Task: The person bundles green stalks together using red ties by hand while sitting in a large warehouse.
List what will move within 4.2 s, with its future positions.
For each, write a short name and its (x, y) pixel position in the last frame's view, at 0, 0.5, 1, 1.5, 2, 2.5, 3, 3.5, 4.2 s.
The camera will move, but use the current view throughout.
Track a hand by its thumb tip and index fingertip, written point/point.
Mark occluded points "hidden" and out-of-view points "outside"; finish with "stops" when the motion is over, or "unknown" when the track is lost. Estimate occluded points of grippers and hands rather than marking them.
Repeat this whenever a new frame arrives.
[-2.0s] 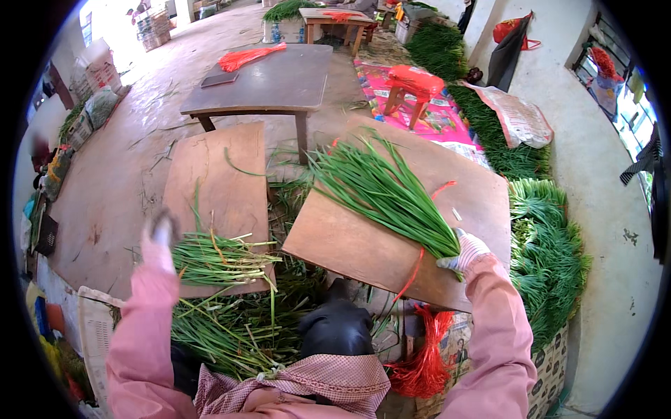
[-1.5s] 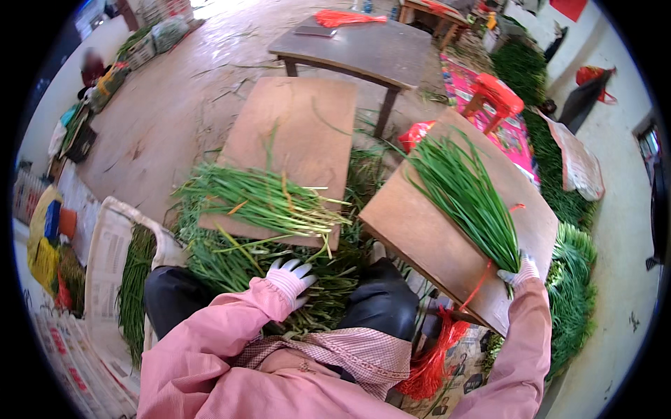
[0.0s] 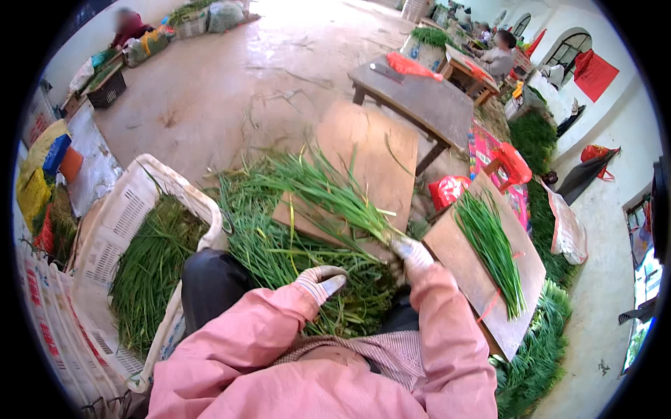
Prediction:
loose bunch of yellowed green stalks: (333, 197) (326, 208) (325, 204) (330, 205) (327, 206) (304, 205) (332, 262) (332, 295) (292, 263)
left hand: (343, 280)/(346, 273) (334, 245)/(336, 245) (327, 232)/(328, 227) (303, 228)/(316, 234) (269, 281)/(264, 281) (302, 295)/(293, 283) (330, 280)/(329, 262) (329, 303)/(333, 291) (291, 303)/(300, 282)
right hand: (393, 241)/(388, 246) (353, 288)/(357, 271) (341, 281)/(339, 268) (324, 278)/(324, 273) (372, 264)/(373, 263) (330, 252)/(341, 211) (347, 275)/(340, 253) (335, 311)/(330, 303) (312, 330)/(305, 287)

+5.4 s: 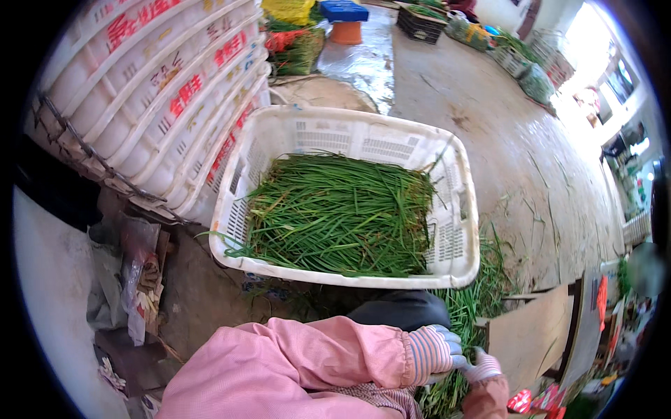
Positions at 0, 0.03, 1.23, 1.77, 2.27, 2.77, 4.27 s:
white plastic basket: (344, 199) (344, 199) (372, 206) (371, 205) (357, 209) stops
large bunch of green stalks: hidden hidden (387, 189) (381, 188) (379, 183) (373, 189) (367, 196)
left hand: (443, 374)/(459, 363) (443, 366)/(457, 355) (371, 198)/(382, 166) (370, 212)/(377, 188) (374, 202)/(371, 181) (366, 219)/(379, 196) (368, 211)/(391, 224)
right hand: (463, 362)/(473, 347) (466, 350)/(475, 335) (437, 271)/(441, 259) (438, 271)/(442, 259) (434, 247)/(439, 245) (447, 217)/(452, 213) (384, 237)/(403, 219)

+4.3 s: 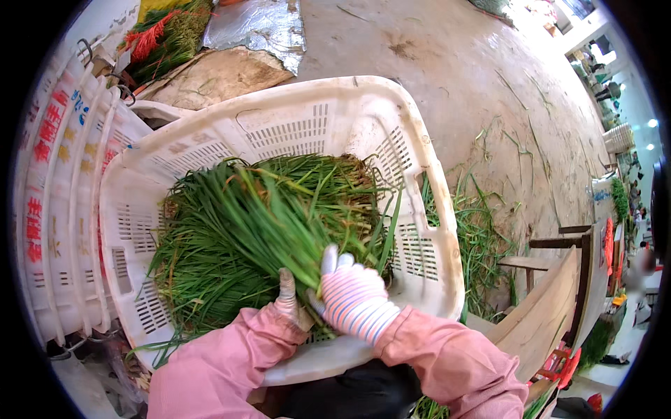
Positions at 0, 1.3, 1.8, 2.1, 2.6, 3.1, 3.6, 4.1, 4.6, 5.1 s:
large bunch of green stalks: (275, 230) (261, 233) (263, 232) (265, 246) (256, 248) (261, 249) (257, 261) (484, 307) (512, 320) (521, 326)
left hand: (278, 268)/(326, 255) (309, 264)/(332, 259) (303, 264)/(325, 259) (264, 278)/(313, 276) (271, 281)/(307, 285) (269, 282)/(308, 286) (245, 297)/(296, 286) outside (524, 393)/(525, 372) (504, 383)/(506, 367)
right hand: (316, 292)/(339, 251) (332, 272)/(325, 223) (332, 246)/(348, 207) (301, 267)/(330, 256) (310, 285)/(326, 256) (308, 274)/(319, 247) (288, 304)/(278, 270) (546, 414)/(547, 378) (532, 388)/(552, 357) (521, 393)/(546, 367)

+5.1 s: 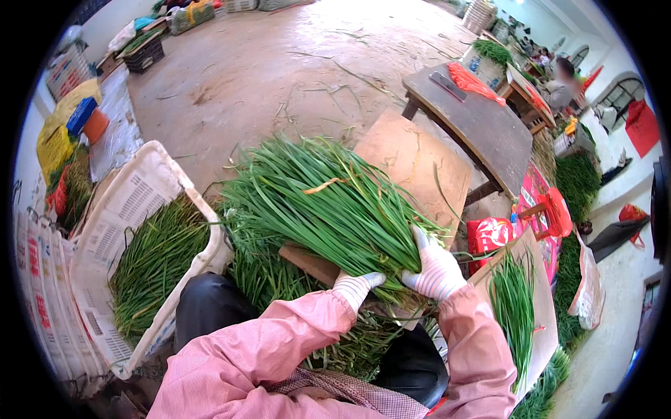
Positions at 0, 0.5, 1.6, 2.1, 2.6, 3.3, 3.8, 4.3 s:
large bunch of green stalks: (330, 209) (349, 204) (357, 207) (369, 195) (365, 202) (370, 203) (375, 194) (367, 199)
left hand: (380, 275)/(373, 258) (363, 289)/(362, 279) (354, 272)/(337, 247) (364, 258)/(353, 243) (327, 286)/(324, 271) (352, 267)/(364, 243) (383, 244)/(394, 223) (388, 244)/(397, 224)
right hand: (406, 273)/(416, 225) (434, 204)/(444, 183) (440, 222)/(445, 185) (393, 286)/(397, 255) (410, 255)/(415, 245) (406, 298)/(420, 272) (390, 298)/(391, 293) (362, 413)/(366, 406)

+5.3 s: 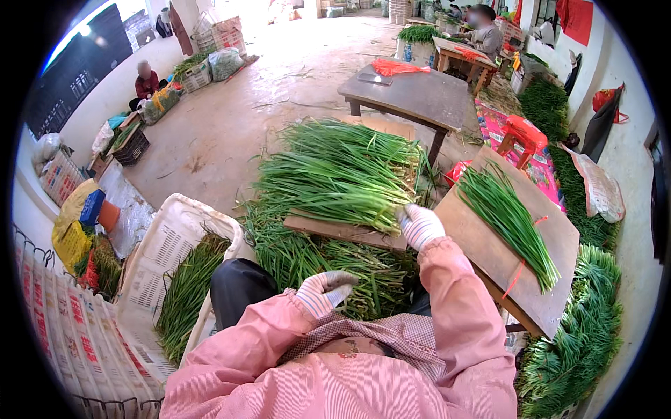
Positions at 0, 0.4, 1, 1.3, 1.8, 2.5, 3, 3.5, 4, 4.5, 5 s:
small handful of green stalks: (362, 215) (368, 131) (307, 226) (313, 249) (299, 253) (294, 235) (327, 246) (308, 242) (178, 196) (283, 230) (331, 203)
left hand: (348, 290)/(353, 281) (365, 233)/(361, 206) (307, 214)/(319, 215) (321, 251)/(329, 246) (288, 231)/(300, 233) (297, 218)/(304, 221) (339, 248)/(341, 260) (323, 246)/(317, 251) (169, 178)/(173, 178) (282, 219)/(289, 214) (349, 206)/(349, 202)
right hand: (398, 211)/(404, 212) (419, 121)/(423, 124) (343, 265)/(341, 244) (335, 274)/(327, 279) (322, 265)/(319, 265) (427, 194)/(429, 192) (353, 302)/(355, 294) (345, 265)/(340, 264) (372, 310)/(376, 302) (385, 236)/(392, 217) (393, 201)/(398, 200)

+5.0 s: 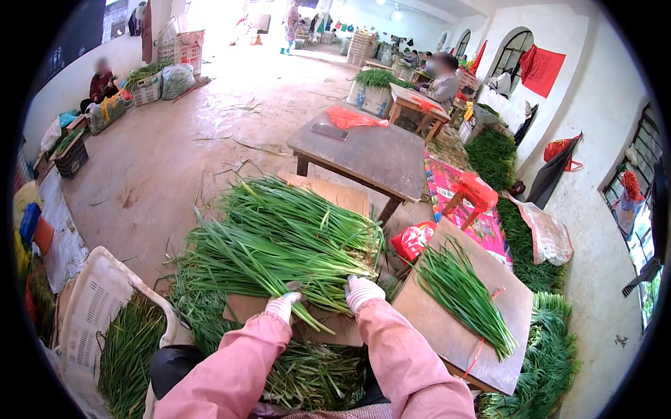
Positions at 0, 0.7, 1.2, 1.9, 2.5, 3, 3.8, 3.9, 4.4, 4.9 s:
small handful of green stalks: (275, 288) (150, 288) (221, 363) (202, 350) (264, 350) (232, 339) (256, 336) (253, 337) (254, 333) (147, 303)
left hand: (296, 293)/(294, 287) (165, 283)/(167, 279) (221, 346)/(223, 340) (219, 341)/(218, 332) (286, 360)/(286, 369) (249, 336)/(245, 343) (276, 354)/(278, 344) (277, 359)/(278, 346) (278, 360)/(271, 347) (160, 308)/(158, 298)
right hand: (344, 287)/(349, 283) (366, 279)/(368, 272) (340, 313)/(347, 305) (495, 124)/(487, 117) (318, 403)/(311, 385) (296, 356)/(292, 356) (286, 377)/(285, 367) (288, 378)/(286, 371) (285, 363)/(281, 362) (299, 391)/(306, 384)

